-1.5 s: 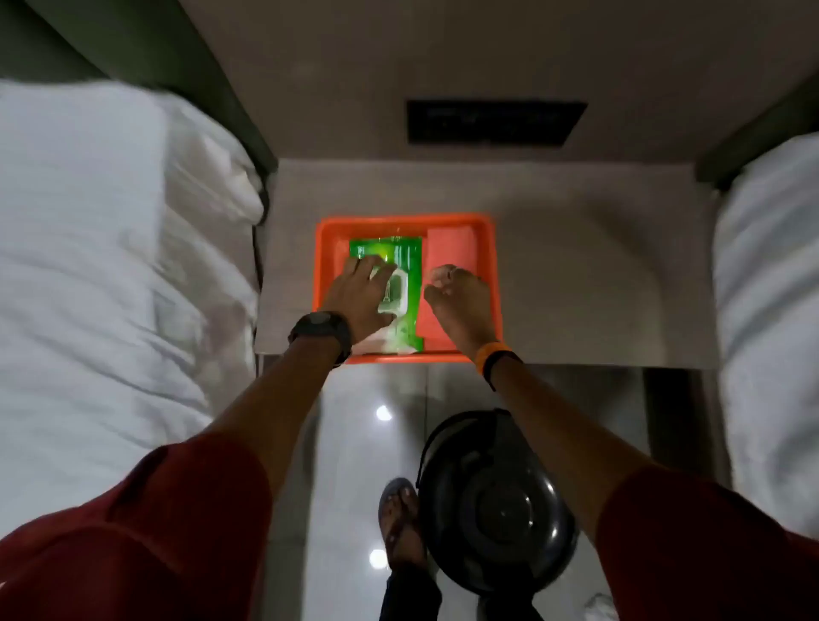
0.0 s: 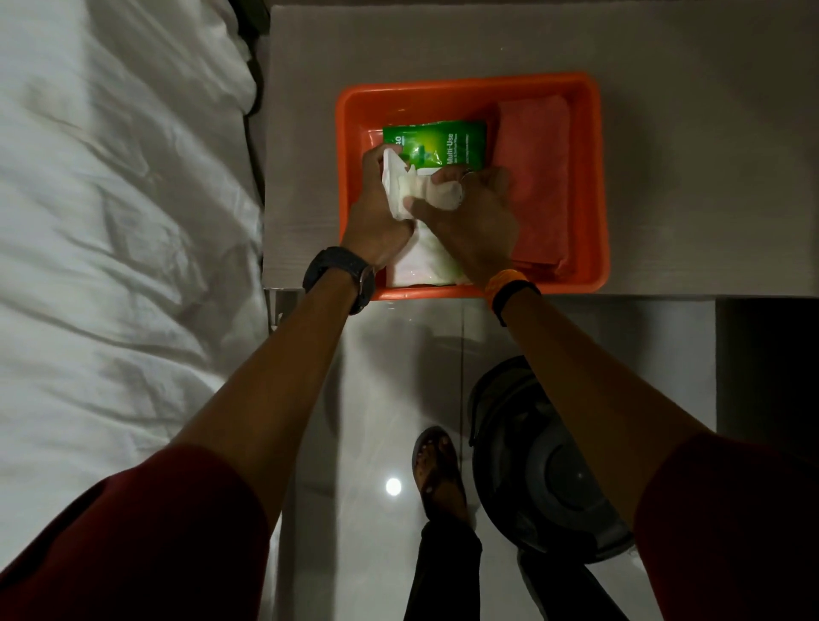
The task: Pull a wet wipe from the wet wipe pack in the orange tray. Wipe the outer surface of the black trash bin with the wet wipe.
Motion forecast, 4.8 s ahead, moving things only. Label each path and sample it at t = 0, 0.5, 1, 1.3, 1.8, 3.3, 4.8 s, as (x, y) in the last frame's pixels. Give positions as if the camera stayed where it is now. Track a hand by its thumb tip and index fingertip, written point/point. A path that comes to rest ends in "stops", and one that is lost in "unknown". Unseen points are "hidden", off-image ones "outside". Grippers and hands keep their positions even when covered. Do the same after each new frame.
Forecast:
green wet wipe pack: (433, 202) (435, 203) (440, 202) (443, 203) (432, 219) stops
white wet wipe: (435, 192) (441, 201) (471, 200) (562, 205) (663, 392) (607, 420) (621, 404)
black pedal trash bin: (561, 464) (561, 464) (561, 464) (561, 464) (561, 464) (528, 448) (541, 433)
left hand: (411, 223)/(390, 156) (412, 224)/(394, 148) (431, 237)/(426, 168) (445, 246)/(451, 227) (675, 419)/(675, 372) (571, 502)/(568, 444) (632, 423)/(612, 421)
right hand: (408, 198)/(436, 182) (450, 184)/(449, 189) (486, 189)/(485, 194) (577, 215)/(571, 215) (690, 411)/(686, 393) (608, 438)/(614, 413) (627, 417)/(621, 392)

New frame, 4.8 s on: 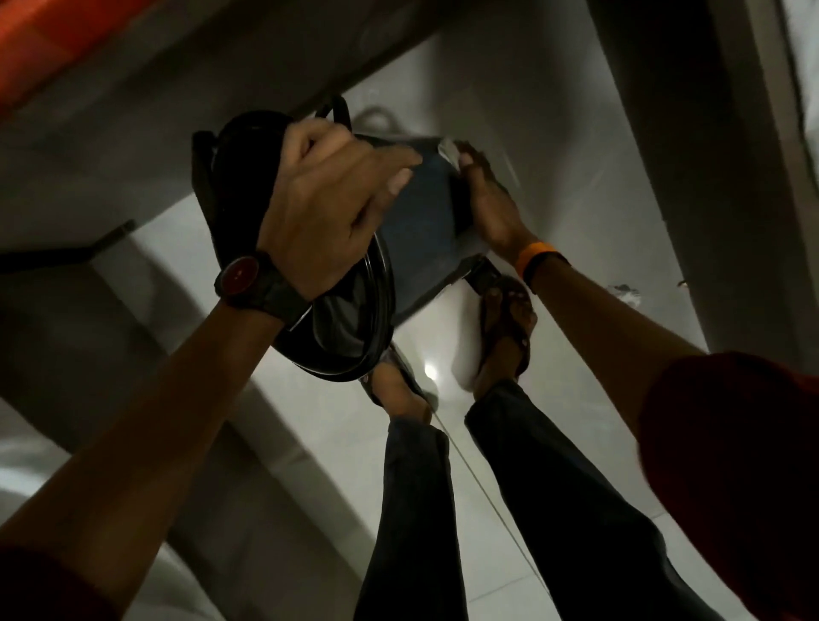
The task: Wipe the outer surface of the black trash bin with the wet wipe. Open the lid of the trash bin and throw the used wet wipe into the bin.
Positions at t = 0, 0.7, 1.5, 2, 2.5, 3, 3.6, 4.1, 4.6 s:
white wet wipe: (449, 154) (410, 227) (488, 179) (464, 163) (431, 147) (432, 227) hidden hidden hidden
black pedal trash bin: (358, 250) (378, 285) (393, 260) (384, 254) (362, 248) (364, 233) (388, 227) (406, 249) (445, 269)
left hand: (394, 154)/(388, 173) (313, 121)/(306, 177) (329, 129)/(318, 169) (381, 170)/(365, 216) (330, 148)/(312, 197) (398, 151)/(368, 185) (466, 346)/(468, 227) (428, 364)/(476, 305) (271, 239)/(141, 126)
right hand: (457, 164)/(450, 139) (435, 265)/(415, 215) (496, 198)/(479, 194) (487, 184)/(478, 162) (455, 174)/(447, 146) (441, 259)/(449, 229) (505, 301)/(502, 291) (510, 303)/(502, 298) (549, 370)/(543, 353)

